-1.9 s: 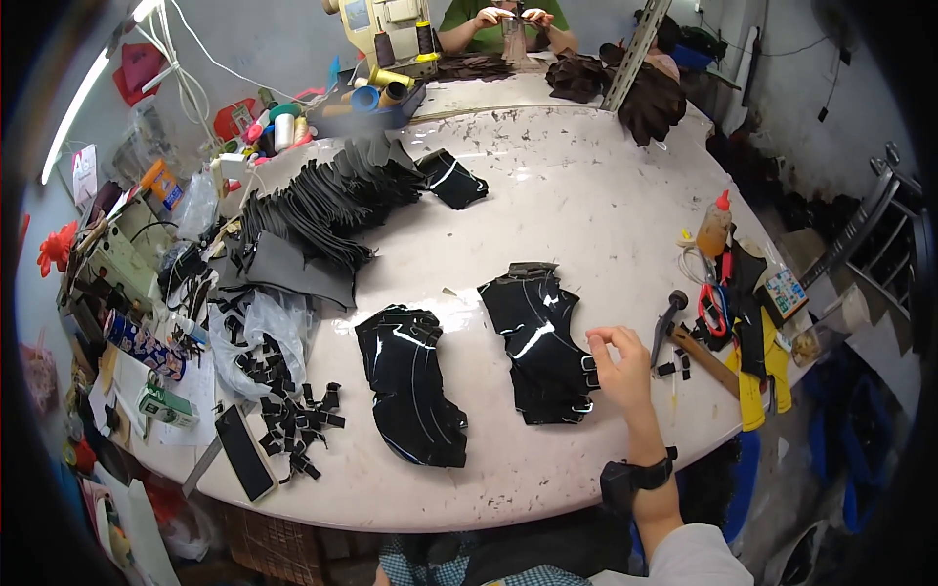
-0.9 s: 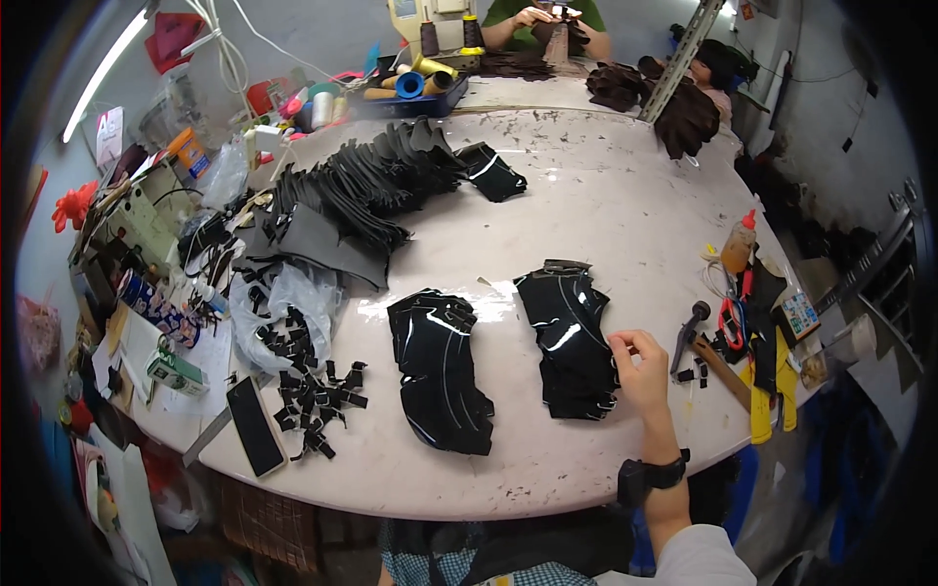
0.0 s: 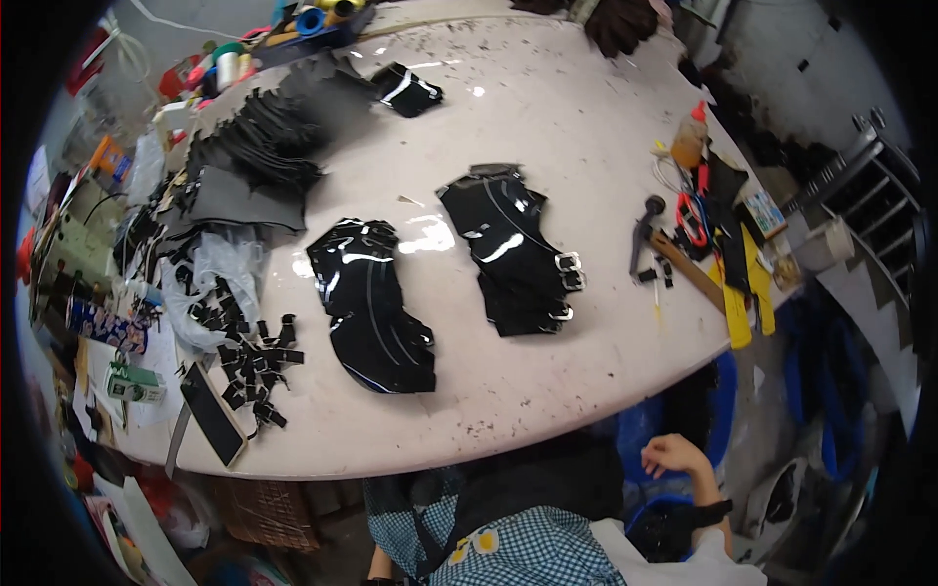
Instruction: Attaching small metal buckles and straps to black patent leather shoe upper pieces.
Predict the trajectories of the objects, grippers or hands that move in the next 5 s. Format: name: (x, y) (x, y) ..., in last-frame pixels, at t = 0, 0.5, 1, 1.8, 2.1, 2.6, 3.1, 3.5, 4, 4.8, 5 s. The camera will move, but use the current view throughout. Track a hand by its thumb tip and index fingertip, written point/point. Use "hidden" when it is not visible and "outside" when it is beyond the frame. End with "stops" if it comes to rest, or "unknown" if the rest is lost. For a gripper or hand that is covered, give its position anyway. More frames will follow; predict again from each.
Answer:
left hand: (402, 548)/(397, 535) (385, 558)/(383, 545) (426, 506)/(428, 490) (452, 507)/(441, 484) (457, 505)/(442, 479) (452, 499)/(451, 481) (435, 500)/(441, 487) (434, 519)/(431, 492) (428, 533)/(423, 504) (423, 551)/(416, 523) (418, 550)/(411, 523)
right hand: (642, 456)/(642, 462) (596, 496)/(597, 486) (595, 505)/(595, 495) (606, 489)/(606, 477) (606, 472)/(604, 459) (598, 448)/(593, 433) (592, 450)/(582, 436) (593, 465)/(581, 450) (592, 500)/(579, 486) (579, 483)/(575, 473) (577, 481)/(575, 474)

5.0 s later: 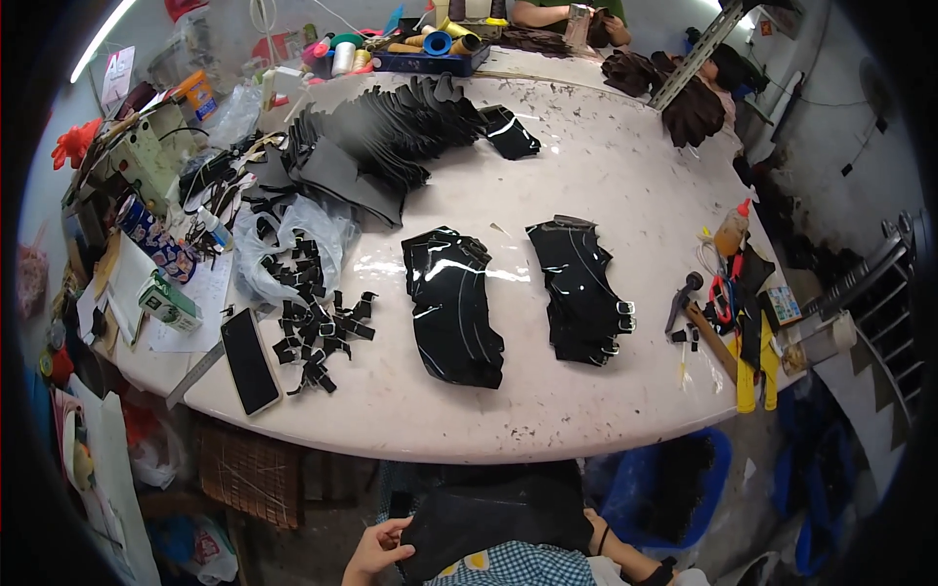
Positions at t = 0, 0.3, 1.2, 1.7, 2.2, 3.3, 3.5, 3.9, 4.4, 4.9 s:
white tissue: hidden hidden hidden (615, 547) (629, 575) (602, 487) (605, 459) (575, 455) (577, 451) (559, 465)
left hand: (414, 546)/(413, 520) (418, 543)/(416, 517) (439, 524)/(437, 496) (470, 511)/(468, 484) (458, 506)/(460, 477) (581, 459)/(565, 450) (578, 463)/(558, 446) (545, 444)/(535, 428) (499, 439)/(501, 422) (519, 453)/(516, 443)
right hand: (574, 518)/(573, 512) (574, 514)/(575, 509) (591, 530)/(595, 524) (622, 541)/(618, 543) (629, 542)/(627, 548) (661, 441)/(661, 442) (681, 443)/(653, 392) (617, 442)/(599, 383) (659, 419)/(638, 410) (642, 455)/(617, 406)

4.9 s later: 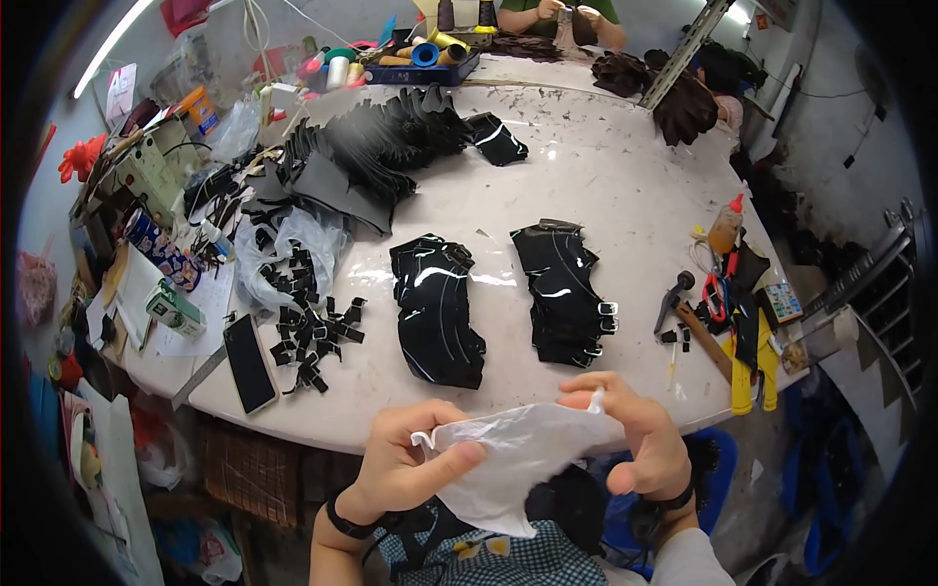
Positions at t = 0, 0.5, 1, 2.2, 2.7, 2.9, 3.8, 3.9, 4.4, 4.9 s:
white tissue: (513, 459) (585, 561) (614, 551) (543, 543) (544, 524) (547, 521) (536, 522) (536, 520) (532, 526) (512, 507)
left hand: (473, 445)/(472, 436) outside unknown
right hand: (597, 454)/(575, 404) outside outside (516, 513)/(546, 509) (605, 529)/(607, 540) (632, 512)/(632, 525) (546, 479)/(554, 495) (536, 482)/(550, 498) (495, 536)/(525, 563) (488, 533)/(527, 569)

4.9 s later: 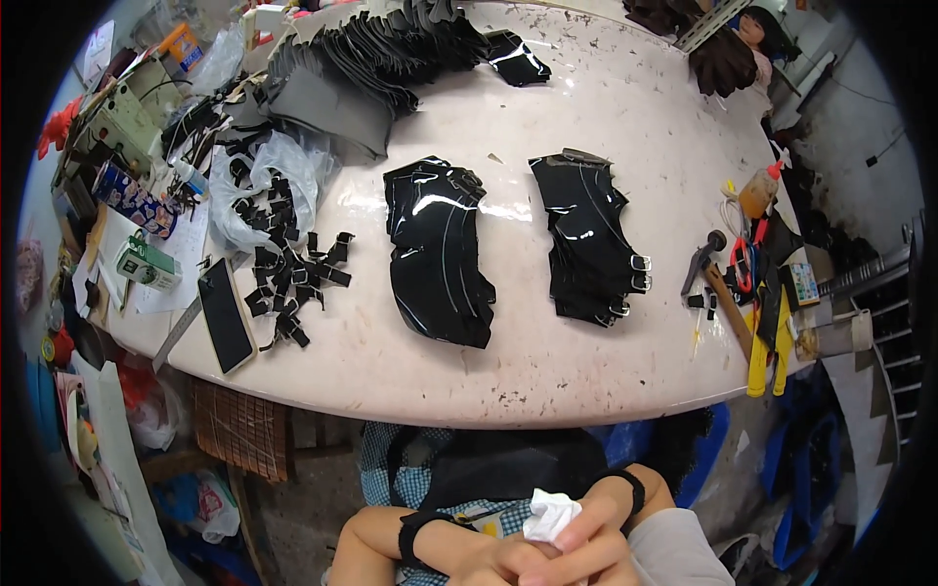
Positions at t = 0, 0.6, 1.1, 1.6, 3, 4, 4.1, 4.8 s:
white tissue: (551, 517) (538, 421) (528, 447) (696, 504) (614, 568) (650, 455) (645, 451) hidden
small black strap with metal buckle: hidden hidden hidden hidden (306, 325) (306, 325) (306, 325) (400, 413)
left hand: outside (453, 422)/(489, 382) (517, 477)/(511, 433) outside outside (324, 338)/(306, 314) (315, 333)/(298, 311) (388, 392)/(389, 393)
right hand: (525, 553)/outside (590, 458)/(549, 407) (531, 491)/(523, 461) outside (644, 580)/outside (669, 446)/(656, 439) (663, 448)/(654, 436) (543, 466)/(534, 445)

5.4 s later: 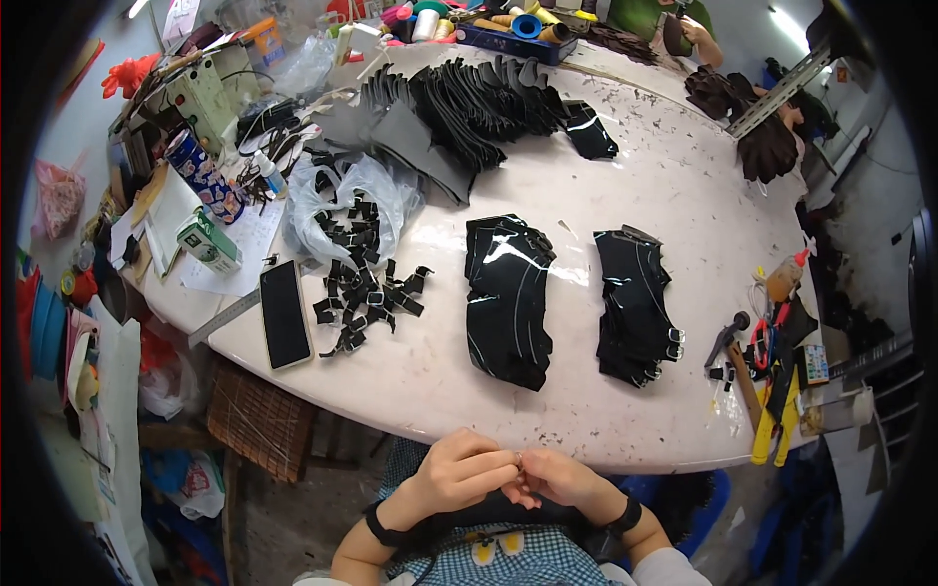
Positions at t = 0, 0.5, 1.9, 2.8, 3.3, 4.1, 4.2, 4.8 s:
small black strap with metal buckle: (520, 470) (522, 463) hidden outside (555, 451) (559, 450) (555, 451) (551, 449)
left hand: (498, 473)/(510, 464) (516, 479)/(508, 434) outside outside outside (506, 566)/(520, 535) (509, 404)/(499, 374) (489, 364)/(459, 358)
right hand: (523, 449)/(504, 486) (536, 460)/(529, 470) outside outside/(680, 585) (566, 455)/(566, 459) (569, 451)/(569, 455) stops

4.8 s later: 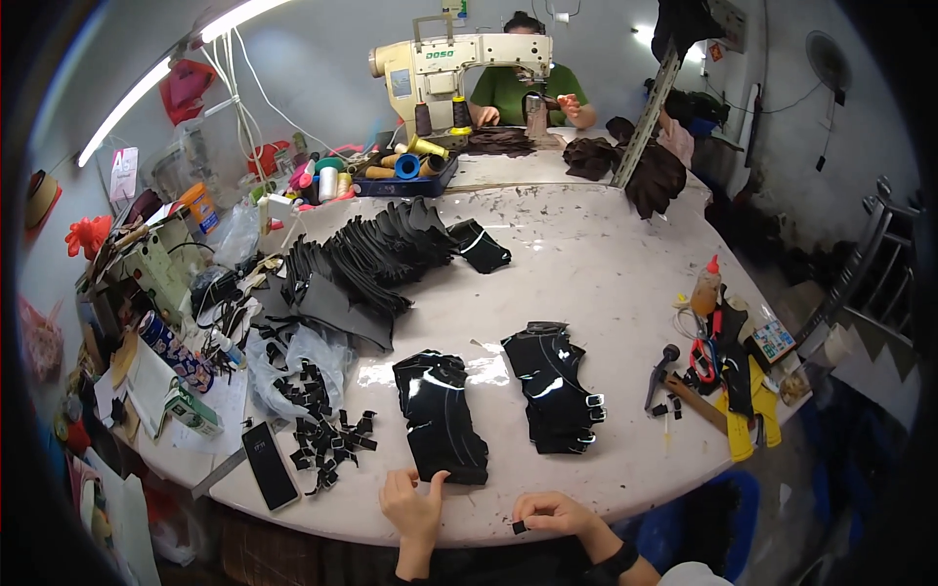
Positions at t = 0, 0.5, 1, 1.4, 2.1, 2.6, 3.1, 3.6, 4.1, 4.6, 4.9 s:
black patent leather shoe upper: (443, 425) (441, 457) (450, 472) (454, 477) (458, 478) (516, 469) (451, 510) (455, 505) (454, 502) (554, 348) (556, 385)
small black strap with metal buckle: (520, 526) (522, 529) (508, 524) (510, 526) (515, 525) (512, 530) (509, 536) (508, 539) (508, 534) (592, 400) (597, 417)
left hand: (443, 474)/(417, 475) (427, 487)/(430, 468) (471, 521)/(476, 514) (487, 530)/(484, 515) (487, 528)/(487, 516) (487, 538)/(496, 524) (496, 543)/(494, 523) (488, 547)/(495, 534) (487, 534)/(492, 530) (480, 534)/(470, 502) (445, 515)/(440, 495)
right hand: (526, 523)/(530, 527) (529, 527)/(532, 530) (508, 531)/(512, 531) (506, 523)/(510, 523) (503, 525)/(507, 518) (514, 523)/(510, 512) (505, 536)/(508, 527) (508, 537)/(511, 528) (506, 530)/(505, 517) (579, 396)/(580, 386) (606, 400)/(615, 380)

